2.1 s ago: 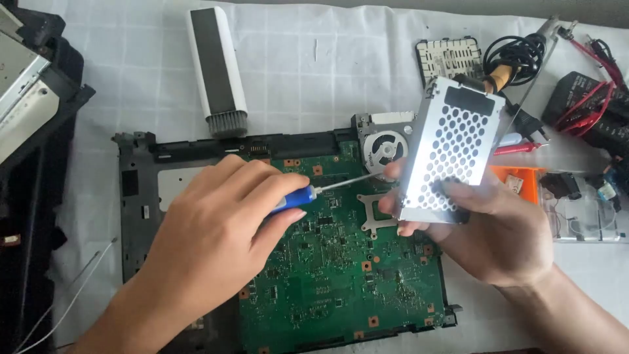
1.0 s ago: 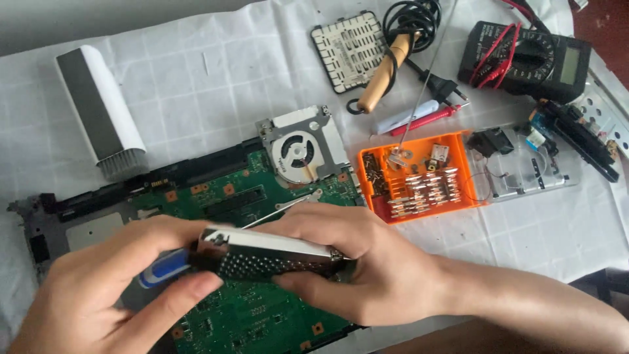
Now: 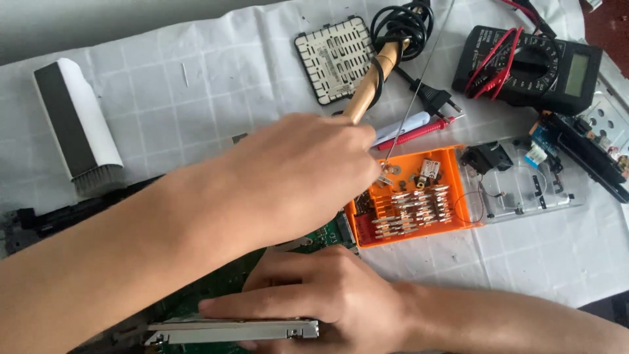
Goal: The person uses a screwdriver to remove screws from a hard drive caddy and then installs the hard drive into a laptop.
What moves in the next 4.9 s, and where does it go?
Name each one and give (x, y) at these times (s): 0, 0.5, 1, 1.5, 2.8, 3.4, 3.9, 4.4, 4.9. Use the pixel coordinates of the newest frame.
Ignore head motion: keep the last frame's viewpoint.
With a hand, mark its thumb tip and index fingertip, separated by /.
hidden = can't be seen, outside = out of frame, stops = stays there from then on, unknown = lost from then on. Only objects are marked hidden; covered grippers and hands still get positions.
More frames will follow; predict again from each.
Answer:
hard drive in perforated metal caddy: (236, 332) (240, 296) (244, 295) (239, 295) (273, 285) (271, 281) (274, 279) (282, 259) (290, 272)
left hand: (336, 172)/(328, 191) (346, 160)/(339, 173) (358, 160)/(341, 184) (358, 156)/(339, 184) (207, 254)/(210, 267) (203, 256)/(208, 259) (207, 259)/(210, 264) (216, 262)/(224, 263) (202, 269)/(241, 281)
right hand: (248, 345)/(209, 306) (250, 318)/(217, 275) (248, 316)/(217, 278) (241, 316)/(206, 276) (280, 253)/(273, 242) (285, 255)/(272, 242) (280, 254)/(270, 246) (262, 278)/(263, 213) (265, 289)/(257, 293)

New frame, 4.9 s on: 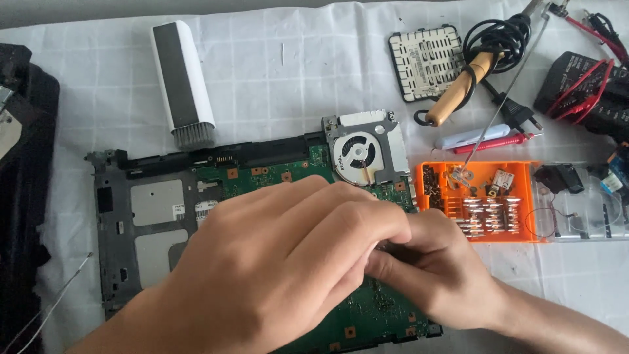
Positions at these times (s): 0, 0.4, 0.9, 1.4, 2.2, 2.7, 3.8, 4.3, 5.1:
hard drive in perforated metal caddy: (383, 248) (377, 243) (368, 237) (341, 241) (336, 229) (340, 223) (334, 253) (323, 282) (323, 282)
blue and grey screwdriver: hidden (199, 242) (199, 242) (199, 242) (199, 242) (199, 242) (199, 242) (250, 217) (130, 150)
small metal screw: hidden hidden hidden hidden hidden hidden (382, 227) (370, 256) (368, 250)
left hand: (363, 215)/(394, 232) (396, 272)/(382, 262) (437, 331)/(401, 278) (405, 226)/(391, 221) (406, 227)/(396, 182) (391, 219)/(394, 191) (276, 187)/(296, 169) (252, 236)/(265, 204) (12, 117)/(96, 103)
right hand: (360, 258)/(343, 264) (374, 258)/(376, 276) (370, 277)/(333, 242) (364, 267)/(360, 267) (363, 252)/(367, 268) (364, 248)/(364, 253) (351, 259)/(325, 229) (341, 286)/(309, 261) (342, 285)/(310, 257)

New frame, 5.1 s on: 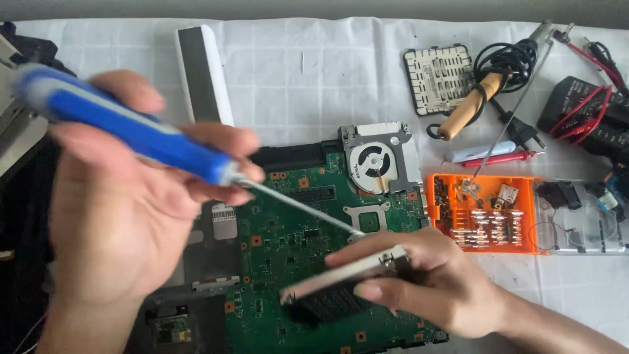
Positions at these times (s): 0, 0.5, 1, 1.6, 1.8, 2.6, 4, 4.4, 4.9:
hard drive in perforated metal caddy: (342, 287) (343, 300) (342, 301) (344, 296) (343, 295) (343, 297) (342, 298) (343, 301) (349, 303)
blue and grey screwdriver: (192, 157) (248, 181) (253, 183) (265, 172) (261, 183) (268, 172) (271, 176) (275, 179) (268, 176)
small metal screw: (386, 258) (376, 264) (371, 266) (369, 258) (367, 256) (368, 256) (369, 257) (369, 260) (382, 264)
left hand: (84, 121)/(157, 110) (203, 161)/(239, 148) (218, 166)/(248, 150) (238, 164)/(230, 85) (146, 131)/(216, 97) (192, 129)/(196, 52) (222, 128)/(230, 88) (228, 134)/(240, 95) (199, 136)/(214, 67)
right hand: (361, 291)/(330, 263) (360, 296)/(333, 278) (356, 296)/(329, 283) (356, 289)/(327, 276) (355, 287)/(328, 275) (353, 288)/(329, 278) (354, 286)/(330, 275) (354, 290)/(328, 276) (361, 293)/(333, 281)

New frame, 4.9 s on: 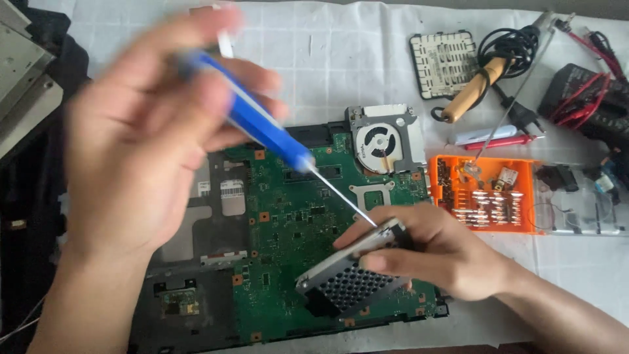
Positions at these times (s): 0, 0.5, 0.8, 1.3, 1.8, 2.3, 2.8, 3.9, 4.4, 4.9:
hard drive in perforated metal caddy: (354, 270) (411, 199) (410, 186) (554, 107) (623, 135) (605, 132) (612, 133) (415, 215) (424, 224) (431, 229)
blue and grey screwdriver: (280, 141) (269, 161) (305, 186) (317, 197) hidden hidden hidden (264, 209) stops
left hand: (217, 95)/(231, 29) (306, 172)/(305, 127) (310, 198)/(316, 177) (346, 176)/(354, 135) (437, 173)/(441, 170) (439, 165)/(443, 179) (444, 181)/(449, 181) (350, 276)/(344, 269) (357, 281)/(352, 265) (357, 274)/(347, 259)
right hand: (367, 260)/(338, 251) (413, 226)/(415, 173) (408, 211)/(410, 164) (605, 76)/(564, 45) outside/(596, 79) outside/(569, 73) outside/(581, 70) (426, 211)/(407, 166) (440, 238)/(438, 181) (429, 258)/(449, 209)

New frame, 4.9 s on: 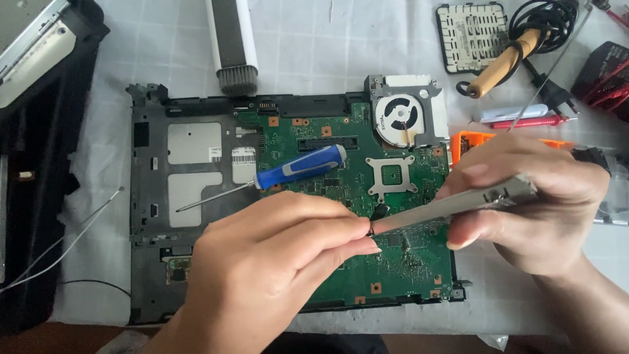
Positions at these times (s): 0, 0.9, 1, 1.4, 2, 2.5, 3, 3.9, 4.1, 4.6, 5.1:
hard drive in perforated metal caddy: (452, 208) (447, 201) (446, 201) (451, 199) (453, 205) (449, 205) (442, 208) (463, 217) (458, 243) (536, 288) (418, 220)
left hand: (372, 245)/(364, 224) (370, 240)/(373, 218) (377, 238)/(374, 225) (373, 222)/(376, 229) (373, 224)/(378, 208) (371, 223)/(368, 197) (379, 232)/(380, 214) (439, 285)/(431, 252) (465, 345)/(450, 286) (522, 322)/(503, 310) (409, 210)/(403, 171)
right hand: (449, 239)/(472, 187) (466, 212)/(470, 151) (467, 208)/(468, 148) (469, 209)/(477, 147) (463, 223)/(480, 159) (464, 213)/(477, 157) (459, 199)/(459, 151) (486, 184)/(443, 147) (469, 189)/(404, 171) (430, 278)/(421, 272) (444, 212)/(417, 183)

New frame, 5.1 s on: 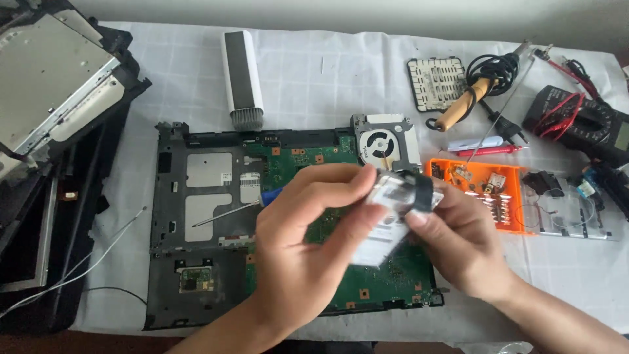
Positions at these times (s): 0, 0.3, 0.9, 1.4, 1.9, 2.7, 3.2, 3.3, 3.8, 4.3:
hard drive in perforated metal caddy: (390, 221) (395, 244) (441, 276) (440, 270) (448, 256) (405, 196) (403, 192) (404, 194) (404, 207) (405, 208)
blue and grey screwdriver: (267, 199) (267, 199) (267, 199) (267, 199) (267, 199) (287, 191) (230, 136) (238, 139) (255, 163) (258, 161)
small metal screw: hidden hidden hidden (379, 198) (380, 171) (381, 144) (394, 162) (397, 166) (414, 189) (413, 190)
left hand: (377, 207)/(372, 180) (354, 244)/(378, 185) (380, 228)/(376, 221) (370, 212)/(373, 190) (362, 197)/(371, 190) (300, 208)/(293, 167) (216, 126)/(220, 127) (216, 130)/(223, 142) (234, 155)/(223, 149) (234, 151)/(227, 148)
right hand: (415, 219)/(394, 196) (421, 213)/(410, 229) (414, 215)/(392, 247) (404, 209)/(391, 242) (399, 205)/(373, 240) (414, 158)/(369, 174) (418, 198)/(383, 179) (416, 205)/(384, 171) (415, 221)/(414, 176) (416, 225)/(415, 180)

